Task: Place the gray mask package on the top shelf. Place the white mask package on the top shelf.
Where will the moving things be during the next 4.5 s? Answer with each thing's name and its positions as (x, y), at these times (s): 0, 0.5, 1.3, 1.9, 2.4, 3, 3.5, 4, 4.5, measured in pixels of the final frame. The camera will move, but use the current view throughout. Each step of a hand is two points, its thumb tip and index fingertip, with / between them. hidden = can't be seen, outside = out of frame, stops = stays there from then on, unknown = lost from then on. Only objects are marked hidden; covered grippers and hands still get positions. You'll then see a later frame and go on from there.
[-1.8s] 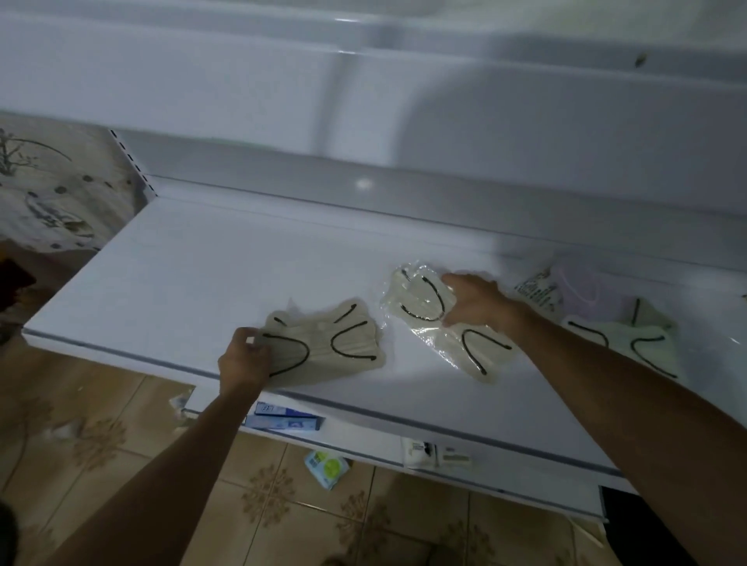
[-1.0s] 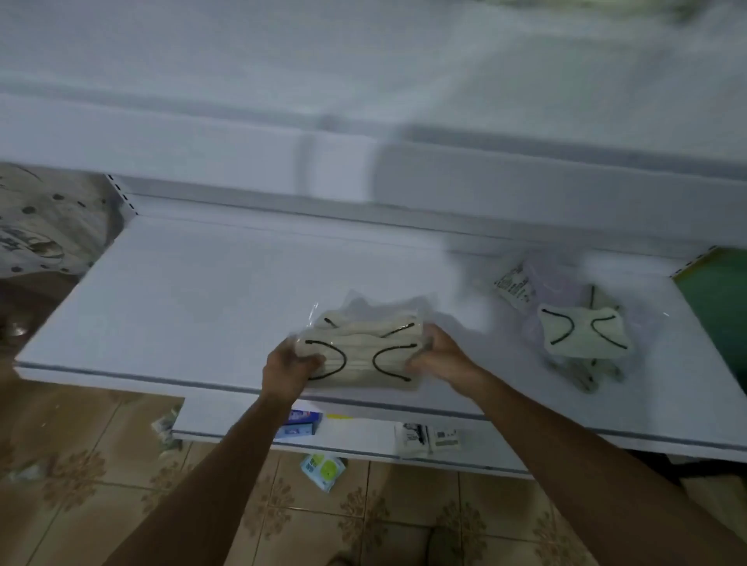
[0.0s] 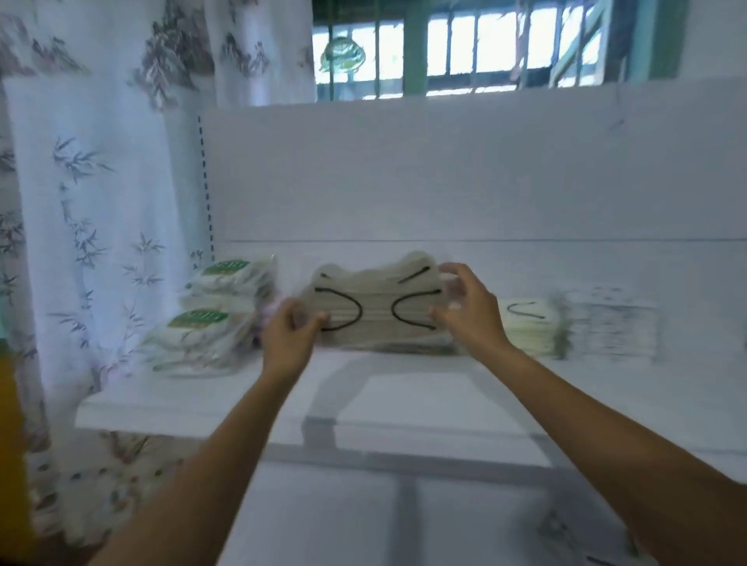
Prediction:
gray mask packages with black ear loops: (376, 307) (429, 365) (399, 294) (400, 307) stops
gray mask packages with black ear loops: (623, 540) (623, 540) (623, 540) (623, 540) (623, 540) (623, 540) (623, 540) (623, 540) outside
left hand: (329, 314)/(313, 321) (392, 376)/(376, 353) (373, 315)/(358, 297) (382, 314)/(358, 309) (404, 335)/(398, 329) (568, 527)/(565, 496) outside outside outside
right hand: (434, 312)/(436, 271) (485, 380)/(499, 313) (425, 316)/(435, 281) (415, 325)/(431, 298) (469, 332)/(473, 291) outside outside outside outside

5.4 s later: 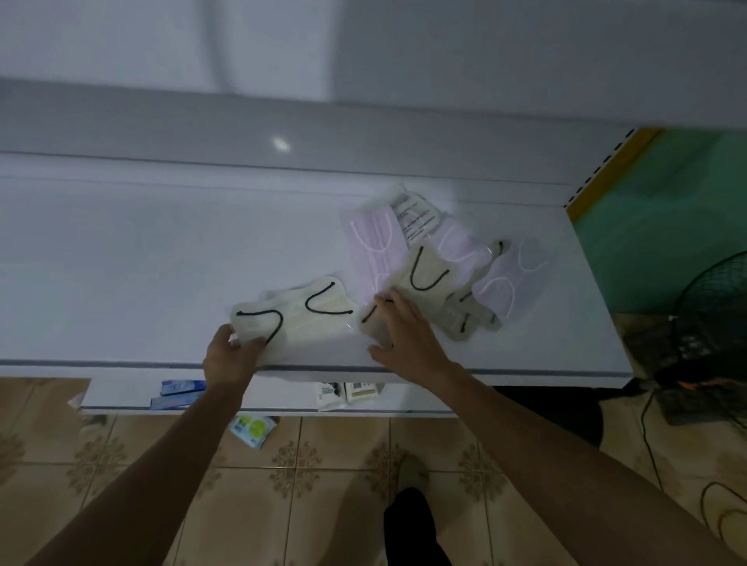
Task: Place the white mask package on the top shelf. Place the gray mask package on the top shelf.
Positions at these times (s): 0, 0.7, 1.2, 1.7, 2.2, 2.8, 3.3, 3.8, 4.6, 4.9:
white mask package with black ear loops: (294, 317) (170, 327) hidden hidden outside outside stops
gray mask packages with black ear loops: (411, 289) (403, 299) (403, 299) (403, 299) (403, 299) (403, 299) (403, 299) (403, 299) (268, 331) (275, 332)
purple mask packages: (432, 251) (432, 251) (432, 251) (432, 251) (432, 251) (432, 251) (432, 251) (432, 251) (432, 251) (350, 264)
left hand: (267, 338)/(251, 333) (106, 354)/(102, 326) unknown
right hand: (368, 345)/(376, 295) (259, 319)/(247, 261) unknown

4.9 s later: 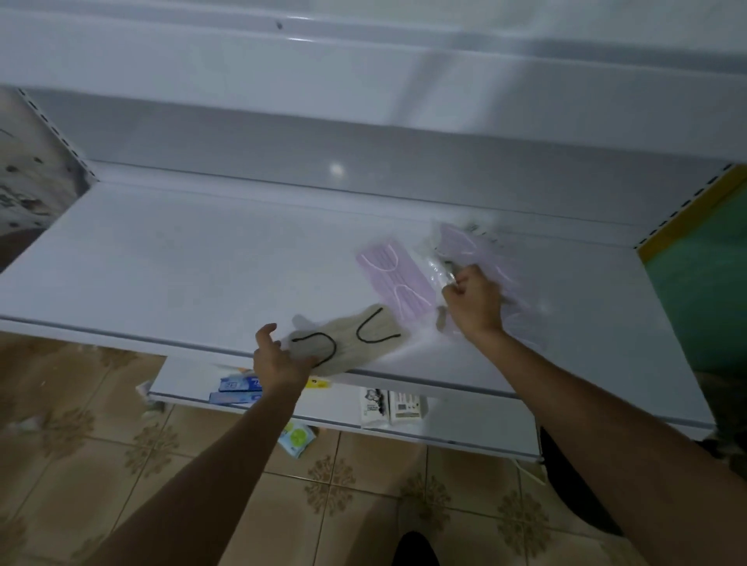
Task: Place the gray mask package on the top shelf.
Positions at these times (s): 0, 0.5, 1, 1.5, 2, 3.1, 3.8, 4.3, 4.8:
gray mask packages with black ear loops: (345, 338) (329, 319) (353, 320) (301, 300) (301, 304) outside outside outside outside
purple mask packages: (432, 280) (404, 292) (424, 300) (432, 289) stops
left hand: (317, 357)/(278, 326) (308, 320)/(296, 331) (346, 340)/(292, 307) (261, 313)/(258, 302) (258, 329)/(232, 303) unknown
right hand: (453, 287)/(457, 286) (332, 356)/(323, 339) (409, 352)/(409, 340) (355, 316)/(383, 267) (347, 314)/(350, 286) outside outside outside outside

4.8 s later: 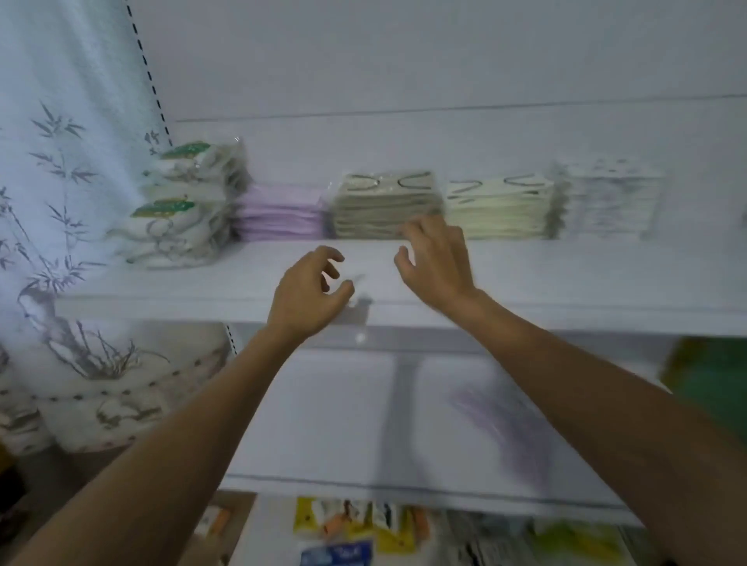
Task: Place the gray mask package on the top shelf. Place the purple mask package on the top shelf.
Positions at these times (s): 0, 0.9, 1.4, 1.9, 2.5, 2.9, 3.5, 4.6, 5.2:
purple mask packages: (511, 429) (511, 429) (514, 419) (474, 446) (441, 474) (428, 478) (279, 304) (394, 232) (273, 175)
left hand: (350, 280)/(343, 260) (451, 468)/(447, 459) (531, 455)/(517, 438) (451, 469)/(439, 459) (421, 473)/(410, 485) (400, 479)/(391, 477) (209, 323)/(196, 304) (334, 250)/(318, 211) (224, 197)/(223, 183)
right hand: (404, 253)/(403, 242) (557, 457)/(560, 438) (586, 422)/(573, 402) (511, 472)/(502, 453) (481, 468)/(463, 434) (470, 467)/(474, 430) (360, 310)/(365, 290) (456, 225)/(476, 169) (308, 193)/(315, 177)

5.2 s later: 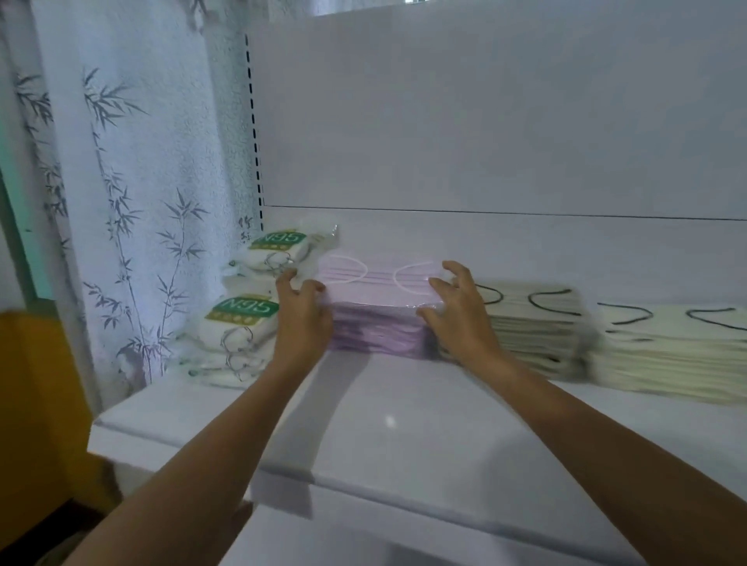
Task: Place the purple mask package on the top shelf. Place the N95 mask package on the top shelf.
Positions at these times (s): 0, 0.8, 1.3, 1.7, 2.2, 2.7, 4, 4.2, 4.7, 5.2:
left hand: (319, 309)/(321, 291) (364, 327)/(368, 295) (356, 341)/(356, 328) (387, 366)/(400, 342) (401, 372)/(400, 351) outside/(605, 511) outside outside outside outside
right hand: (422, 312)/(431, 292) (385, 295)/(421, 285) (374, 328)/(394, 276) (373, 316)/(383, 280) (397, 314)/(401, 274) (674, 525)/(662, 448) outside outside outside outside

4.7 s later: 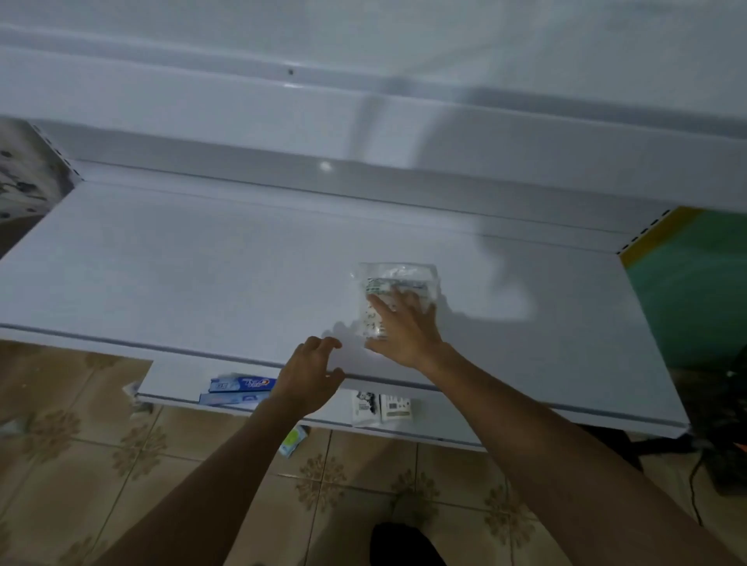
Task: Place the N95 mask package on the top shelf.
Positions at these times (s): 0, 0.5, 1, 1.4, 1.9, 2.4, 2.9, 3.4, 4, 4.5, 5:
N95 mask package: (397, 301) (371, 268) (343, 322) (161, 315) hidden hidden outside outside outside outside outside
left hand: (342, 364)/(339, 337) (352, 350)/(321, 309) (323, 358)/(303, 322) (135, 372)/(116, 337) unknown
right hand: (368, 341)/(374, 297) (363, 300)/(373, 278) (352, 371)/(367, 303) (184, 357)/(198, 285) unknown

